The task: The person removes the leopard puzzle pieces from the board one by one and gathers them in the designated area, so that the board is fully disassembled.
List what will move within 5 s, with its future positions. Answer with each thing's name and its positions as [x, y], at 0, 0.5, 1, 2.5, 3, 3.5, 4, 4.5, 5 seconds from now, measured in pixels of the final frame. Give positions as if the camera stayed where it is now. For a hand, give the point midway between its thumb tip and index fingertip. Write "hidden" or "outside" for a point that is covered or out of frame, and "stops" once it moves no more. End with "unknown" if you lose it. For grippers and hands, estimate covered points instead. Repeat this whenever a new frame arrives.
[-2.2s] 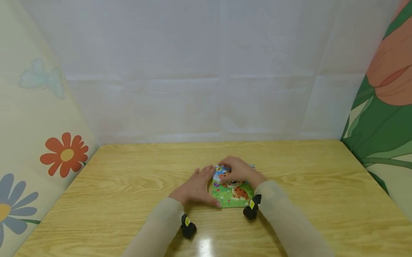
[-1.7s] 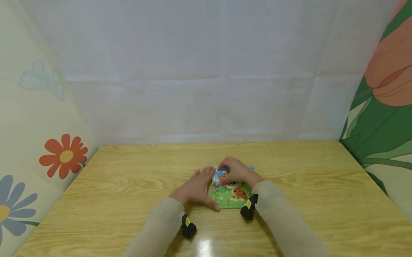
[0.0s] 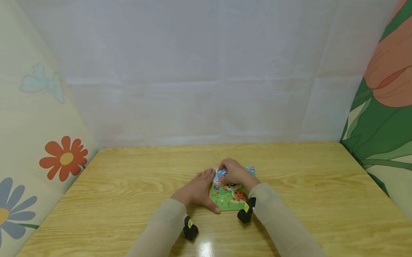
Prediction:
puzzle piece with yellow flower and leopard ear: [220, 173] [221, 172] [228, 171] [263, 168] stops
right hand: [206, 176] [206, 171] [213, 163] [247, 160] [247, 162] [249, 161] [241, 157] [225, 164] [217, 172]

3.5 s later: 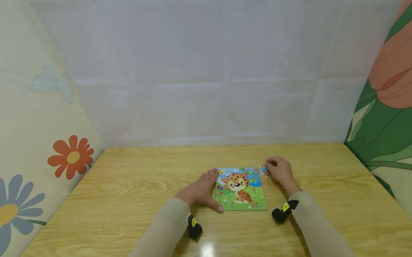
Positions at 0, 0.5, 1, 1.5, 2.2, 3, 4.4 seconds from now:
right hand: [252, 162] [244, 158] [228, 165] [220, 172] [218, 174] [218, 173] [222, 165]

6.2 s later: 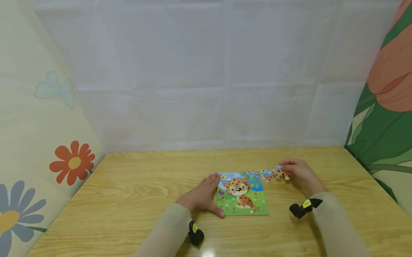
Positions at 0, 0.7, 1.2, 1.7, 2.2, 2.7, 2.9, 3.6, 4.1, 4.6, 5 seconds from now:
right hand: [266, 165] [266, 168] [265, 168] [268, 163] [261, 158] [249, 164] [244, 168] [232, 177] stops

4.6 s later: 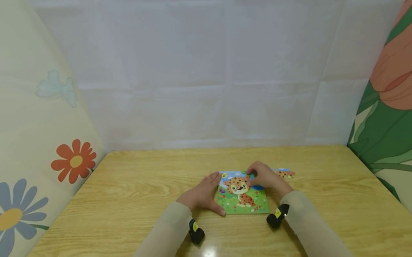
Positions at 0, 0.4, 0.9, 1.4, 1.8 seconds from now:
right hand: [232, 178] [234, 177] [234, 176] [233, 172] [238, 166]

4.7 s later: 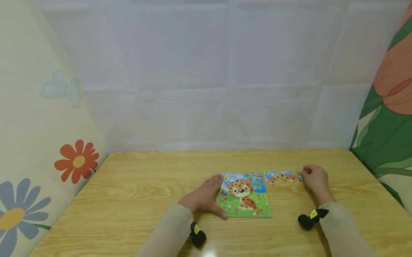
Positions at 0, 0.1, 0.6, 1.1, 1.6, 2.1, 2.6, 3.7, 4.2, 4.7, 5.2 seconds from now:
right hand: [288, 169] [288, 169] [286, 163] [268, 162] [249, 168] [232, 175] [220, 185] [218, 191] [218, 190] [218, 190] [216, 185]

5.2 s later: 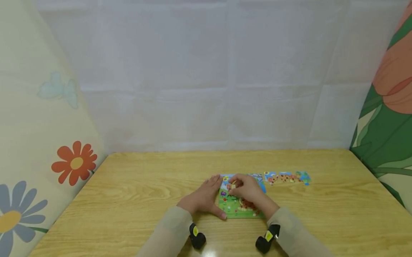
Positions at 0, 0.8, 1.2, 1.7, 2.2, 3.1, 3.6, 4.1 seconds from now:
puzzle piece with purple butterfly and leopard cheek: [227, 189] [237, 190] [246, 189] [263, 188] [273, 190] [273, 190] [272, 190] [277, 191]
right hand: [215, 186] [226, 182] [233, 180] [248, 180] [257, 181] [262, 184] [260, 185] [260, 178]

